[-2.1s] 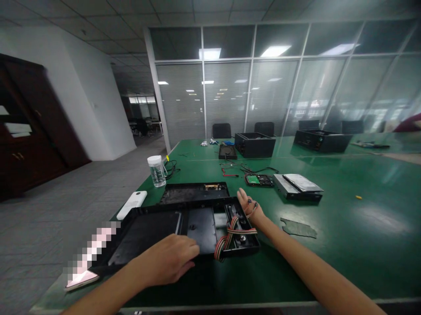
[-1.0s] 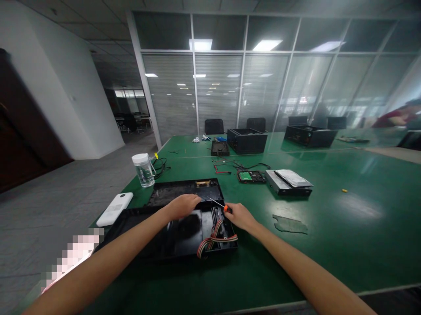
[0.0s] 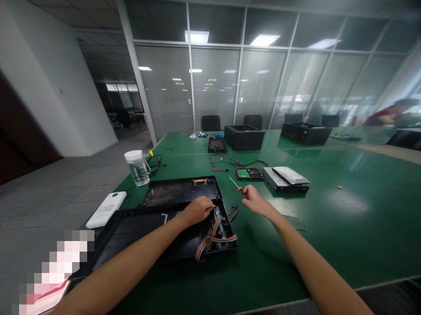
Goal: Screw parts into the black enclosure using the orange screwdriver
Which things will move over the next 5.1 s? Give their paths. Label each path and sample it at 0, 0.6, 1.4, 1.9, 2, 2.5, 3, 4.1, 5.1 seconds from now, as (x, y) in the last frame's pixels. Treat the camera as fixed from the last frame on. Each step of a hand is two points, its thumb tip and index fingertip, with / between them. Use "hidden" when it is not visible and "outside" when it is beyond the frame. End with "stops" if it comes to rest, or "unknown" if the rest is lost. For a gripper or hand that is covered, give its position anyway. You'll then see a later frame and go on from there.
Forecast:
orange-handled screwdriver: (240, 189) (231, 199) (224, 197) (217, 196) (217, 195) (218, 196) (219, 195) (242, 234) (230, 227)
black enclosure panel with small gold board: (182, 192) (182, 192) (182, 192) (182, 192) (182, 192) (182, 192) (182, 192) (182, 192) (176, 210)
left hand: (213, 209)/(215, 211) (213, 209)/(218, 209) (213, 210)/(217, 208) (212, 210)/(217, 209) (212, 210)/(217, 209) (213, 210)/(217, 209) (212, 210)/(217, 209) (189, 222)/(188, 220) (191, 239)/(191, 234)
right hand: (243, 198)/(243, 192) (242, 190)/(242, 193) (226, 188)/(232, 190) (215, 181)/(221, 183) (215, 180)/(222, 183) (216, 181)/(224, 183) (216, 180)/(227, 187) (236, 231)/(234, 231) (234, 226)/(228, 221)

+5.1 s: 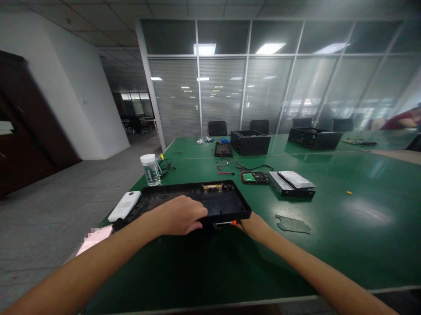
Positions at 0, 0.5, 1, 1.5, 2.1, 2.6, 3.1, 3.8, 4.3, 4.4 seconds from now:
orange-handled screwdriver: (234, 223) (242, 210) (246, 203) (243, 202) (244, 201) (242, 192) (236, 201) (234, 202) (223, 199) (223, 197)
black enclosure panel with ribbon cable: (181, 226) (183, 193) stops
black enclosure panel with small gold board: (187, 204) (177, 241) (180, 229) (179, 228) (179, 229) (180, 227) (180, 231) stops
left hand: (200, 227)/(200, 223) (193, 278)/(194, 272) (207, 240)/(206, 234) (218, 212)/(217, 215) (220, 209)/(220, 212) (219, 210)/(221, 208) (221, 214)/(223, 209) (222, 215)/(223, 207) (222, 215)/(222, 212) (222, 216)/(222, 212)
right hand: (237, 222)/(232, 218) (247, 206)/(238, 201) (243, 204)/(239, 199) (238, 202)/(237, 205) (239, 201)/(239, 205) (251, 186)/(250, 186) (245, 193)/(244, 194) (239, 194)/(242, 196) (219, 188)/(227, 190) (219, 188)/(223, 187)

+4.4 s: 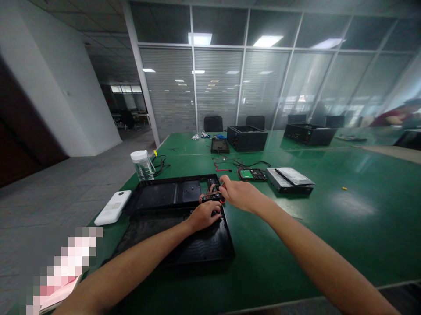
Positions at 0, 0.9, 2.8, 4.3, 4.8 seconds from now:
orange-handled screwdriver: (222, 198) (241, 198) hidden (239, 196) (239, 196)
black enclosure panel with ribbon cable: (178, 194) (178, 194) (177, 244) (171, 239) (171, 239)
black enclosure panel with small gold board: (174, 238) (172, 238) (186, 194) stops
left hand: (221, 217)/(221, 213) (220, 215)/(222, 211) (191, 294)/(192, 292) (219, 210)/(223, 208) (222, 211)/(224, 211)
right hand: (219, 189)/(222, 187) (251, 185)/(251, 195) (236, 205)/(230, 198) (234, 198)/(237, 204) (237, 197)/(237, 201)

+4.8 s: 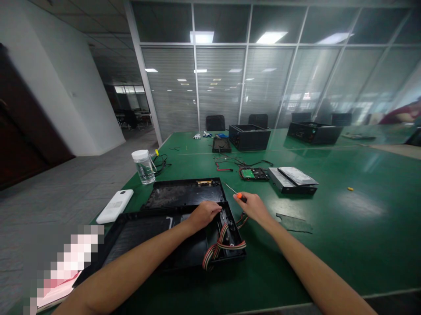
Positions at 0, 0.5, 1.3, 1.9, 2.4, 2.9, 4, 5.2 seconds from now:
orange-handled screwdriver: (239, 196) (243, 181) (236, 203) (235, 202) (223, 197) (223, 197) (224, 198) (241, 280)
left hand: (221, 211)/(224, 211) (218, 213)/(222, 212) (217, 214)/(221, 213) (217, 214)/(221, 213) (217, 214)/(220, 215) (217, 214)/(220, 214) (217, 214)/(220, 215) (201, 197)/(197, 193)
right hand: (236, 197)/(237, 201) (251, 191)/(250, 188) (246, 192)/(245, 195) (245, 193)/(245, 196) (224, 189)/(226, 186) (221, 183)/(229, 187) (221, 188)/(231, 189) (250, 280)/(241, 268)

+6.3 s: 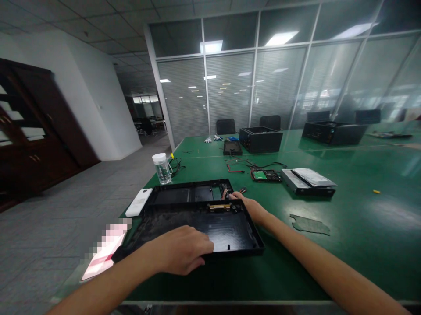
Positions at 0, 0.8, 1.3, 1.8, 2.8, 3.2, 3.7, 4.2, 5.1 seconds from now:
orange-handled screwdriver: hidden (258, 197) (254, 200) (255, 199) (247, 202) (246, 202) (235, 196) (236, 196) (290, 183)
left hand: (203, 265)/(205, 261) (229, 214)/(232, 210) (230, 213)/(230, 216) unknown

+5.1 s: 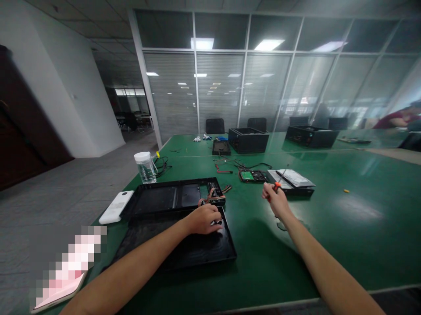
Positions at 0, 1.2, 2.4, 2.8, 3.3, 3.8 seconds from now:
orange-handled screwdriver: (277, 186) (223, 209) (229, 204) (229, 204) (238, 197) (238, 196)
black enclosure panel with ribbon cable: (176, 197) (177, 224) (174, 236) (174, 236) (171, 236) (170, 236)
black enclosure panel with small gold board: (174, 240) (188, 192) stops
left hand: (222, 227)/(219, 223) (187, 262)/(184, 258) (195, 209)/(202, 205) (202, 205)/(203, 207) (217, 208)/(219, 207) (217, 209)/(218, 211)
right hand: (265, 185)/(267, 192) (226, 210)/(220, 213) (230, 207)/(231, 210) (229, 207)/(231, 210) (234, 198)/(237, 205) (235, 197)/(238, 205)

